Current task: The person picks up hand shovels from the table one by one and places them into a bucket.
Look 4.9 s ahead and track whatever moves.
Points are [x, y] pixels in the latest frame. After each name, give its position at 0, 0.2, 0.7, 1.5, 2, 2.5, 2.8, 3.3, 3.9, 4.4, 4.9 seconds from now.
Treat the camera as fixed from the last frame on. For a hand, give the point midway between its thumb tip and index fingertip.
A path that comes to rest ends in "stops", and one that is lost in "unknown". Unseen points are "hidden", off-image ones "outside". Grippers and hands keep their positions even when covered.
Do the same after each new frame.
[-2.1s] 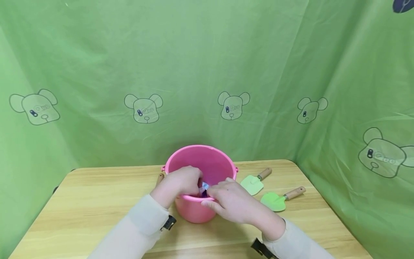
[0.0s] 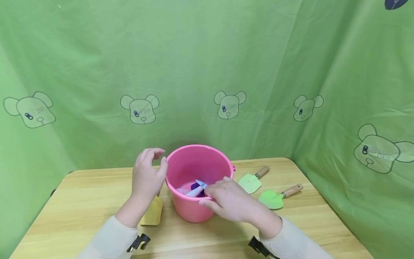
left hand: [176, 155] [171, 154] [166, 157] [171, 168] [171, 173] [172, 176] [172, 179] [170, 182] [170, 181] [170, 180] [169, 177]

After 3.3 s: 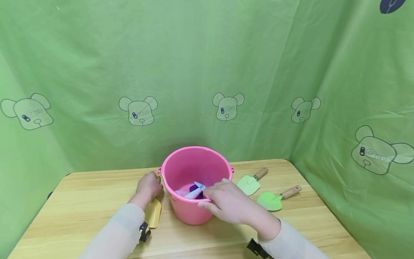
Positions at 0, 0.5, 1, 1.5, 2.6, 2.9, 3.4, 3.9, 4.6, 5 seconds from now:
yellow shovel with wooden handle: [155, 203] [156, 203] [155, 203] [154, 202] [151, 199] [151, 198] [151, 196] [151, 193] [153, 190] [152, 186]
left hand: [169, 184] [168, 183] [169, 181] [167, 179] [168, 166] [168, 165] [168, 163] [166, 160] [164, 159] [163, 155]

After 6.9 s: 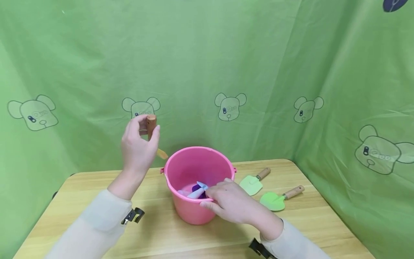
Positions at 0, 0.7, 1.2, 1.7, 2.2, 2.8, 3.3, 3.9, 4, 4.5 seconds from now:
yellow shovel with wooden handle: [157, 147] [162, 145] [172, 151] [177, 159] [183, 169] [186, 177] [186, 179] stops
left hand: [165, 122] [170, 120] [180, 127] [187, 136] [193, 146] [198, 156] [199, 159] [202, 161] stops

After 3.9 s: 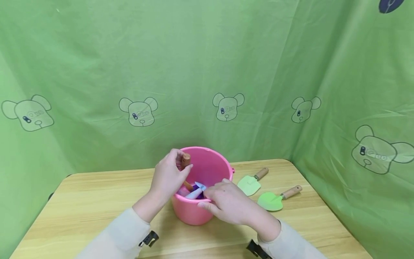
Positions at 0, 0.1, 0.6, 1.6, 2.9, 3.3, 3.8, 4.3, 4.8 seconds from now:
yellow shovel with wooden handle: [186, 181] [186, 180] [186, 181] [193, 184] stops
left hand: [200, 161] [200, 161] [201, 162] [200, 174] [196, 186] stops

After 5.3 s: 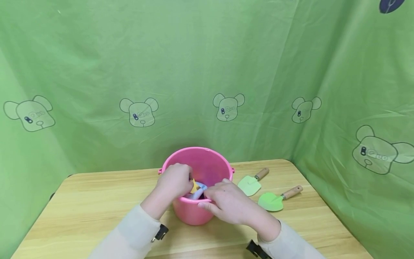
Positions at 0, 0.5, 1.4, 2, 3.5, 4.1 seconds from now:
left hand: [199, 181] [203, 172] [203, 188] [203, 197] stops

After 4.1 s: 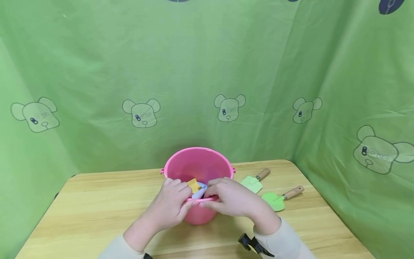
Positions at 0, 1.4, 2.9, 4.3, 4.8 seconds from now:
right hand: [213, 204] [230, 185] [268, 173] [286, 182] [288, 185]

